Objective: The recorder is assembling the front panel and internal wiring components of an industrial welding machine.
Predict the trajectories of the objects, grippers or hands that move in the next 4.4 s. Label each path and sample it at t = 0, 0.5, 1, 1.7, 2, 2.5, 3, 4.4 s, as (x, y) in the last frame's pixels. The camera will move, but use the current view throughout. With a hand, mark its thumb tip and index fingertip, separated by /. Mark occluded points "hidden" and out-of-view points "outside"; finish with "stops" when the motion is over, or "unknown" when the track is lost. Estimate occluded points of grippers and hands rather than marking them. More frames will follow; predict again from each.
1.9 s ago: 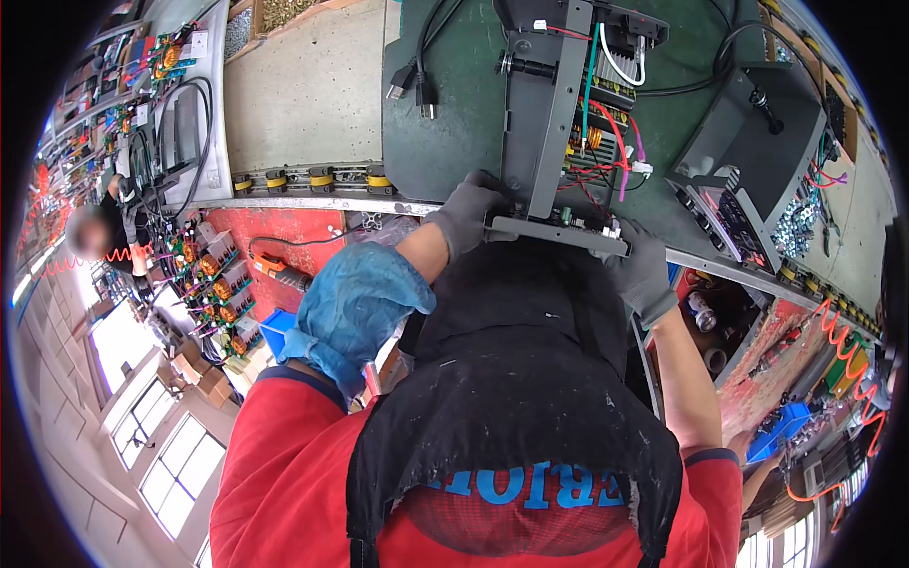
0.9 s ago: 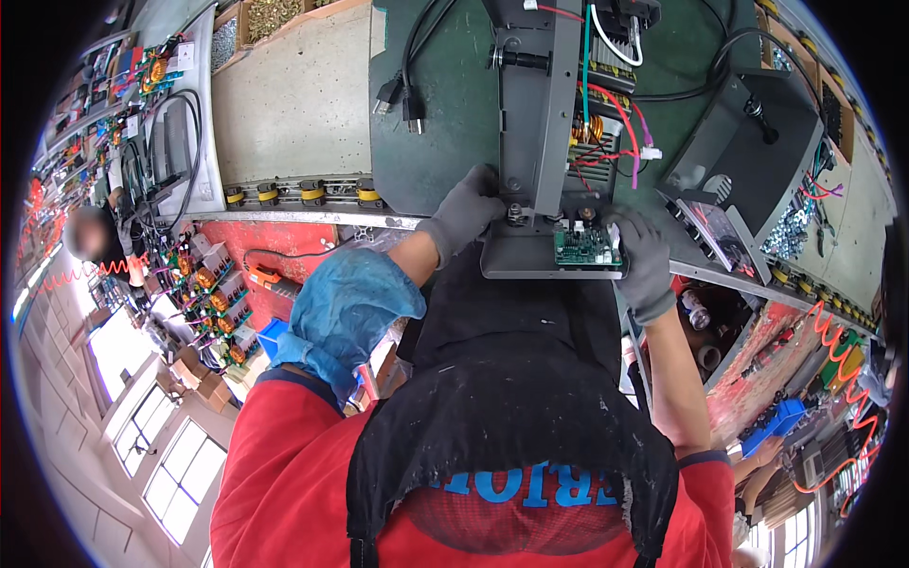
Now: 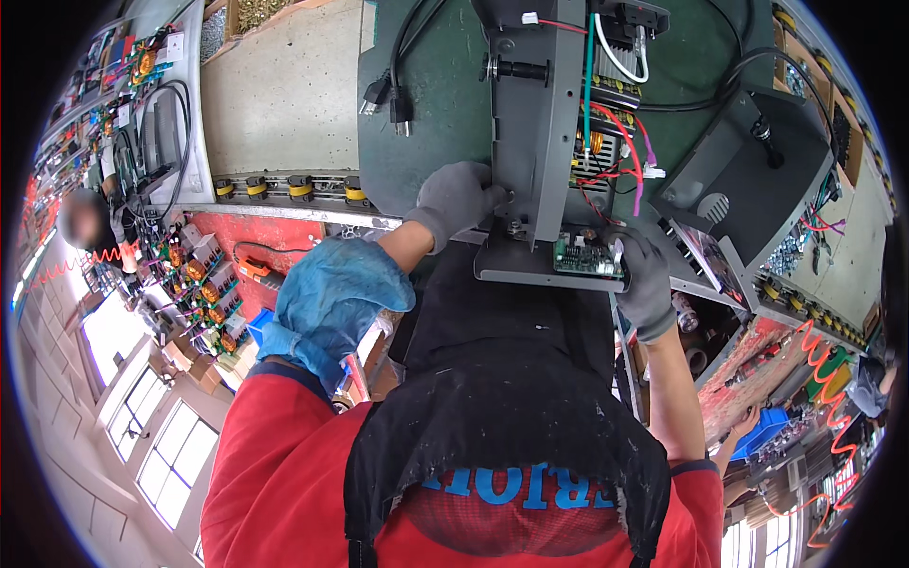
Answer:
MIG 145 welder chassis with black and orange panel: (562, 131) (566, 136) (572, 112) outside outside outside outside (623, 189)
left hand: (500, 194)/(486, 193) (504, 224)/(509, 199) (503, 213)/(498, 177) outside outside outside outside (580, 324)/(601, 253)
right hand: (606, 264)/(609, 236) (605, 259)/(611, 233) (618, 229)/(632, 197) unknown

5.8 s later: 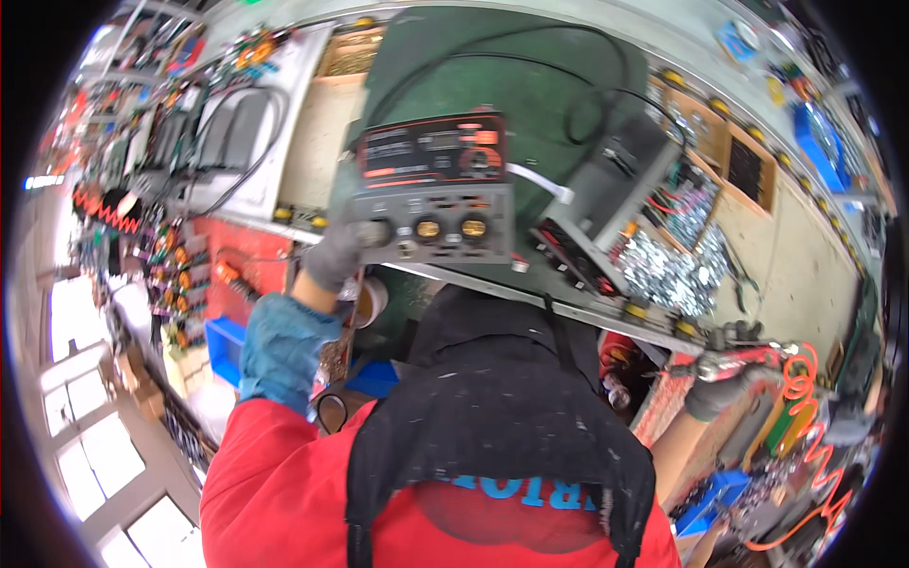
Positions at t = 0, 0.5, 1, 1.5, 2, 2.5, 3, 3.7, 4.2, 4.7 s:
MIG 145 welder chassis with black and orange panel: (433, 192) (440, 180) (465, 197) stops
red pneumatic screwdriver: (731, 362) (351, 149) (391, 142) (398, 151) (388, 153) (397, 153) (381, 155) (349, 165) (336, 173) (352, 168)
left hand: (378, 229)/(406, 190) (414, 241)/(443, 221) (376, 221)/(409, 207) (349, 205)/(350, 206) (329, 196)/(331, 195) (347, 201)/(349, 204) (304, 178)/(310, 176) (340, 183)/(360, 168) (347, 183)/(361, 161) (365, 229)/(406, 203)
right hand: (758, 360)/(749, 343) (451, 87)/(412, 62) (434, 97)/(455, 75) (439, 109)/(448, 82) (445, 118)/(450, 89) (452, 130)/(454, 86) (438, 137)/(442, 83) (390, 167)/(409, 93) (357, 198)/(377, 106) (391, 176)/(419, 91)

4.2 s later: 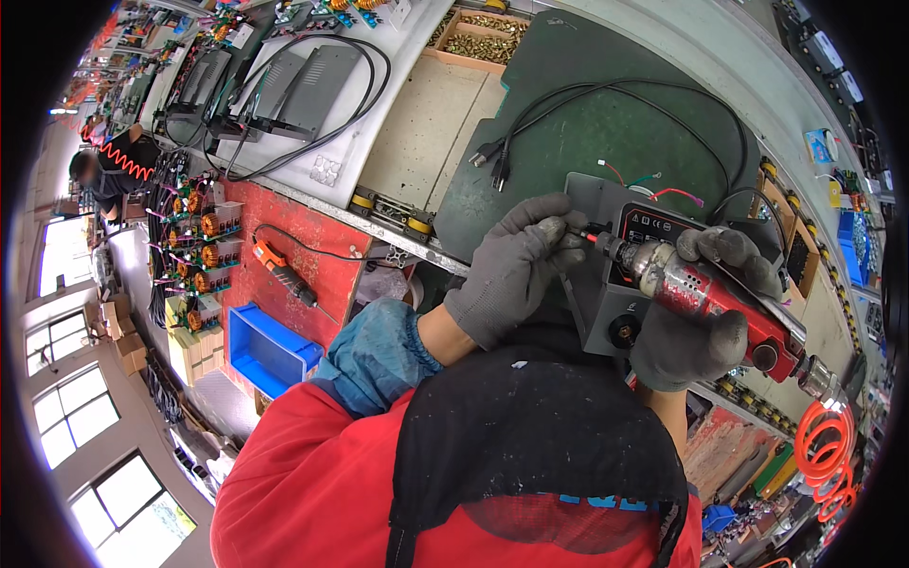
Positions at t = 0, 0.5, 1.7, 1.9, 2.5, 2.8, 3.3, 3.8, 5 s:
MIG 145 welder chassis with black and orange panel: (628, 256) (626, 255) (658, 256) (658, 256) (662, 254) (659, 257) (659, 259) (640, 253) (616, 315)
red pneumatic screwdriver: (699, 295) (718, 315) (717, 489) (700, 507) (679, 520) (693, 508) (701, 512) (754, 527) (718, 440)
left hand: (548, 224)/(562, 200) (596, 304)/(606, 268) (630, 331)/(644, 305) (629, 327)/(648, 307) (637, 337)/(655, 307) (632, 339)/(650, 308) (632, 338)/(650, 306) (624, 328)/(643, 300) (582, 407)/(580, 373)
right hand: (739, 351)/(767, 260) (759, 337)/(777, 253) (729, 496)/(807, 434) (685, 500)/(769, 443) (709, 472)/(789, 385) (705, 479)/(775, 403) (708, 463)/(766, 393) (696, 411)/(755, 381) (685, 393)/(680, 377)

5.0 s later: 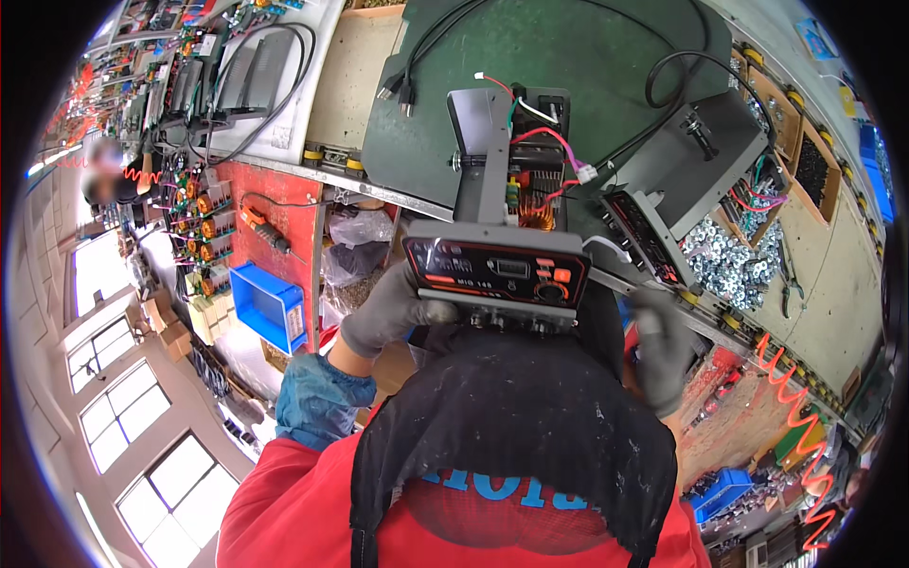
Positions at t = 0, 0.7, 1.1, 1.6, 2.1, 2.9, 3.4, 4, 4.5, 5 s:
MIG 145 welder chassis with black and orange panel: (508, 213) (502, 184) (555, 93) (556, 73) (558, 73) (503, 79) (618, 84) (675, 122) stops
second gray welder chassis: (682, 177) (682, 177) (695, 176) (683, 179) (693, 185) (688, 100) (765, 154) (801, 187) (806, 202) (806, 202)
orange and black electric screwdriver: (264, 229) (264, 229) (264, 229) (264, 229) (264, 229) (264, 229) (264, 229) (261, 224) (287, 188) (454, 96)
dark green work pallet: (540, 92) (540, 92) (540, 92) (540, 92) (540, 92) (556, 88) (612, 108) (658, 125) stops
left hand: (453, 316)/(467, 281) (419, 263)/(441, 223) (485, 156)/(500, 103) (468, 120)/(472, 94) (534, 123)/(524, 74) (453, 100)/(446, 83) (558, 144)/(551, 124) (273, 210)/(258, 223) (317, 217)/(307, 205) (375, 151)/(377, 137)
right hand: (641, 318)/(637, 297) (535, 240)/(532, 211) (739, 255)/(743, 239) (698, 212)/(720, 207) (695, 207)/(727, 208) (651, 148)/(673, 124) (686, 156)/(712, 139) (722, 186)/(748, 178) (562, 115)/(574, 72) (455, 112)/(471, 79)

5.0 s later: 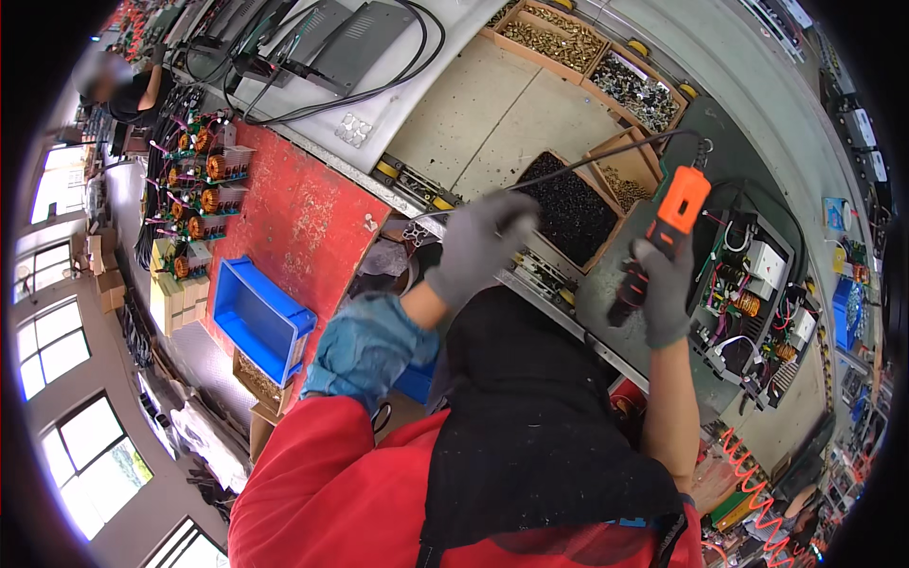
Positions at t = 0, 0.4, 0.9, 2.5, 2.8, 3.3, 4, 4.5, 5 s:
orange and black electric screwdriver: (662, 241) (710, 460) (724, 553) (828, 375) (831, 392) (833, 384) (829, 364) (829, 370) (826, 378)
green ground wire with ring terminal: hidden hidden hidden (713, 261) (699, 257) (701, 205) (702, 250) hidden hidden
left hand: (526, 227)/(526, 210) (495, 171)/(497, 167) (496, 295)/(495, 290) (703, 228)/(688, 254) (702, 268)/(685, 266) (699, 199)/(698, 202) (701, 250)/(696, 243) (712, 242)/(716, 229) (721, 241)/(713, 240)
right hand: (640, 243)/(655, 216) (719, 422)/(753, 417) (742, 554)/(757, 542) (859, 378)/(851, 370) (868, 384)/(860, 389) (874, 397)/(872, 371) (876, 371)/(864, 343) (875, 383)/(872, 345) (873, 391)/(864, 358)

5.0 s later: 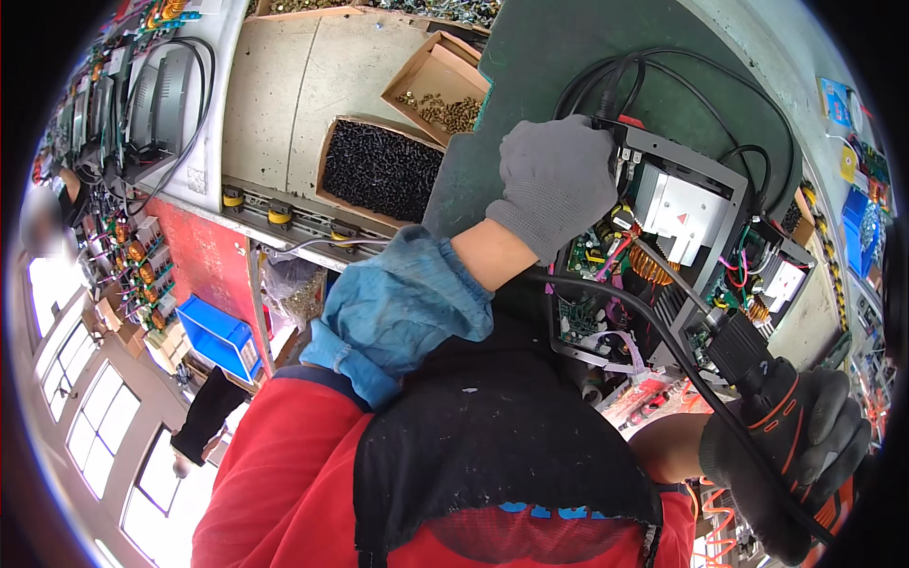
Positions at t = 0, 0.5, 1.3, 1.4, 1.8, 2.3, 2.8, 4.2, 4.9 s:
orange and black electric screwdriver: (781, 419) (767, 431) (760, 437) (764, 438) (781, 433) (786, 395) (781, 382) (759, 360) (686, 324)
green ground wire with ring terminal: hidden hidden hidden (524, 212) (527, 206) (557, 182) hidden (562, 190) hidden
left hand: (600, 164)/(590, 162) (597, 158)/(597, 142) (532, 273)/(539, 256) (493, 208)/(501, 179) (515, 212)/(526, 204) (553, 193)/(554, 196) (567, 199)/(551, 196) (546, 203)/(547, 192) (561, 197)/(562, 188)
right hand: (796, 551)/(823, 477) (761, 556)/(792, 485) (760, 544)/(791, 490) (759, 545)/(792, 490) outside/(811, 505) unknown

